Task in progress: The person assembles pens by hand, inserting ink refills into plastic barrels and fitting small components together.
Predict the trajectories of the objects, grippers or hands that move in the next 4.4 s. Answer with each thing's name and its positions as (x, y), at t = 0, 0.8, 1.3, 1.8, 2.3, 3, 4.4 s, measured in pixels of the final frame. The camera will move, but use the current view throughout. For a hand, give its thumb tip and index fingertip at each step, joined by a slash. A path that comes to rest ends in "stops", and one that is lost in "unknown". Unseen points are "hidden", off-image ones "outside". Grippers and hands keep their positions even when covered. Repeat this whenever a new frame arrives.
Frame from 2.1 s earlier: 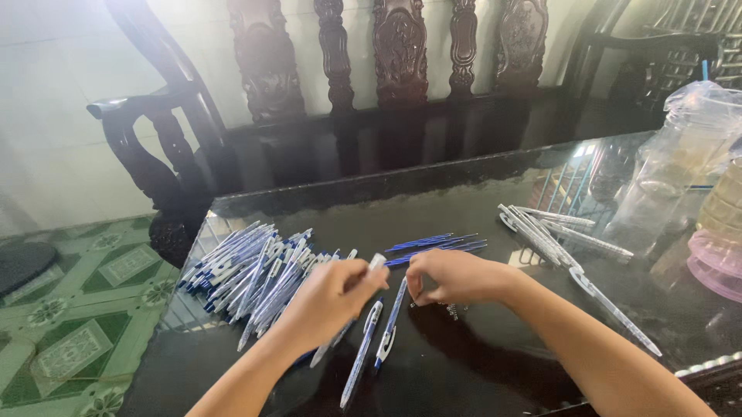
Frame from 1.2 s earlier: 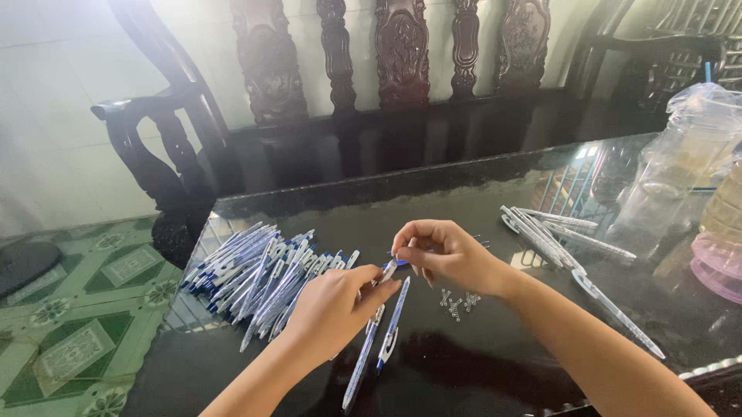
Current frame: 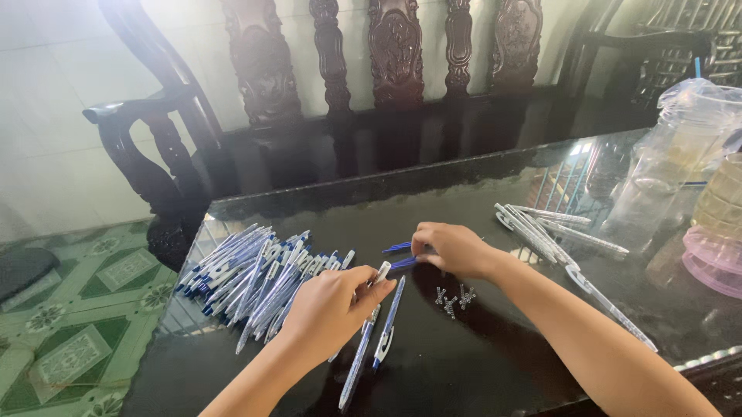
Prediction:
clear pen barrel with white clip: (379, 276) (383, 278) (367, 267) (321, 240) (328, 243) (334, 241) (366, 256)
blue ink refill: hidden (413, 221) (395, 232) (339, 206) (349, 212) (354, 215) (385, 233)
left hand: (389, 282)/(360, 307) (395, 287)/(370, 302) (382, 265)/(390, 252) (326, 237)/(328, 214) (333, 242)/(336, 223) (337, 247)/(346, 221) (364, 262)/(372, 238)
right hand: (418, 258)/(421, 258) (411, 226)/(412, 228) (387, 249)/(385, 221) (309, 366)/(306, 363) (326, 357)/(310, 358) (361, 311)/(358, 314) (428, 223)/(416, 230)

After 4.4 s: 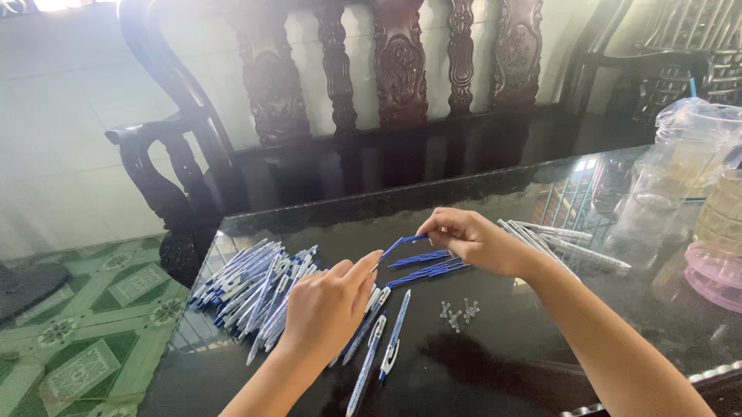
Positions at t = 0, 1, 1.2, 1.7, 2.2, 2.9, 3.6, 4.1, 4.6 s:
clear pen barrel with white clip: (372, 270) (369, 271) (368, 271) (363, 269) (375, 269) (330, 265) hidden hidden hidden
blue ink refill: (391, 248) (395, 253) (389, 255) (380, 261) hidden hidden hidden hidden hidden
blue pen plunger: (415, 237) (410, 244) (409, 241) (394, 254) hidden hidden hidden hidden hidden
clear pen barrel with white clip: hidden hidden hidden hidden hidden hidden (491, 207) (358, 301) (375, 317)
left hand: (370, 275)/(378, 253) (367, 279)/(377, 260) (364, 276)/(374, 260) (370, 272)/(370, 245) (373, 281)/(377, 245) (317, 280)/(319, 282) (361, 280)/(348, 277) (355, 257)/(369, 283) (383, 278)/(385, 306)
right hand: (432, 238)/(420, 244) (424, 240)/(406, 242) (416, 241)/(413, 234) (409, 251)/(397, 246) (397, 268)/(402, 273) (487, 236)/(497, 237) (504, 223)/(505, 224) (447, 296)/(430, 307) (439, 311)/(440, 306)

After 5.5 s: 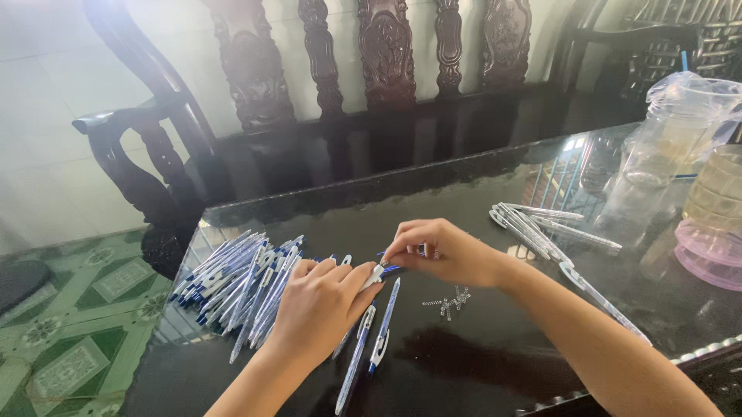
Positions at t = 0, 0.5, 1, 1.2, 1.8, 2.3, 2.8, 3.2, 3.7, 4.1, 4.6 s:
clear pen barrel with white clip: (371, 279) (372, 276) (369, 268) (370, 272) (373, 274) (375, 278) (373, 274) (370, 270) (365, 261) (312, 244) (319, 247)
blue ink refill: hidden hidden hidden hidden (434, 239) (413, 218) (403, 226) (413, 217) (391, 233) (330, 210) (339, 217)
left hand: (377, 284)/(364, 279) (378, 284)/(367, 279) (374, 276)/(361, 280) (376, 279)/(360, 287) (378, 281)/(359, 296) (383, 288)/(365, 292) (381, 283)/(369, 276) (379, 279)/(371, 260) (372, 270)/(377, 237) (319, 245)/(325, 228) (328, 248)/(331, 230)
right hand: (394, 260)/(384, 266) (389, 262)/(382, 258) (416, 250)/(397, 238) (464, 243)/(451, 250) (452, 238)/(444, 245) (412, 221)/(412, 220) (400, 231)/(402, 232) (415, 214)/(412, 216) (382, 250)/(379, 248) (352, 297)/(343, 286) (346, 321)/(353, 319)

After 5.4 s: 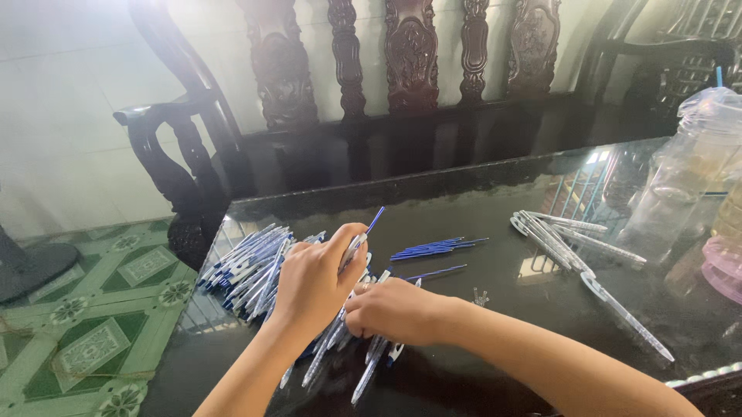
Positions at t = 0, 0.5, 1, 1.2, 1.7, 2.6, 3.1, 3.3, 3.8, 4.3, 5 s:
clear pen barrel with white clip: (354, 247) (350, 243) (361, 253) (361, 253) (360, 249) (367, 254) (374, 256) (360, 246) (367, 249) (370, 253) (347, 240)
blue pen plunger: hidden (404, 253) (409, 193) (409, 195) (392, 214) hidden hidden hidden hidden hidden (358, 230)
left hand: (360, 248)/(362, 235) (353, 247)/(360, 228) (366, 259)/(376, 234) (364, 260)/(375, 232) (364, 250)/(376, 227) (366, 264)/(374, 227) (364, 267)/(369, 255) (361, 259)/(356, 246) (358, 262)/(369, 223) (363, 264)/(371, 215) (335, 262)/(345, 237)
right hand: (372, 327)/(374, 334) (400, 239)/(386, 240) (412, 193)/(408, 188) (415, 192)/(409, 187) (401, 204)/(389, 198) (378, 235)/(396, 270) (377, 234)/(404, 265) (377, 236)/(374, 243) (380, 232)/(394, 264) (378, 233)/(410, 270) (417, 217)/(420, 219)

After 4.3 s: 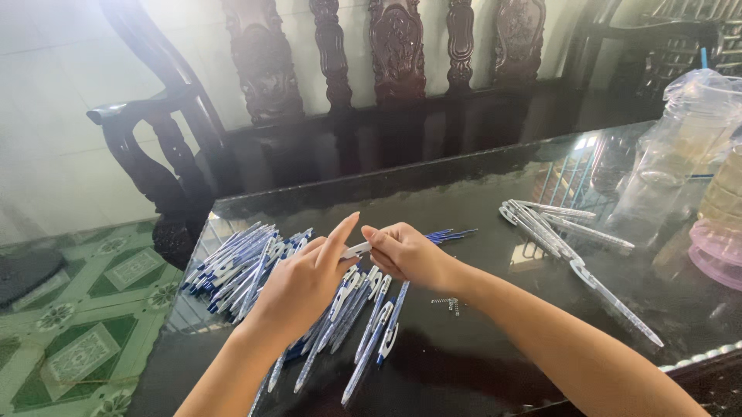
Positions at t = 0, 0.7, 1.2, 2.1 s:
clear pen barrel with white clip: (356, 249) (333, 236) hidden hidden
clear pen barrel with white clip: hidden (526, 229) (525, 233) (351, 283)
left hand: (349, 261)/(355, 211) (322, 259)/(331, 234) (318, 276)/(312, 255) (384, 271)/(375, 278)
right hand: (364, 229)/(398, 265) (404, 211)/(407, 212) (512, 213)/(513, 222) (394, 282)/(389, 289)

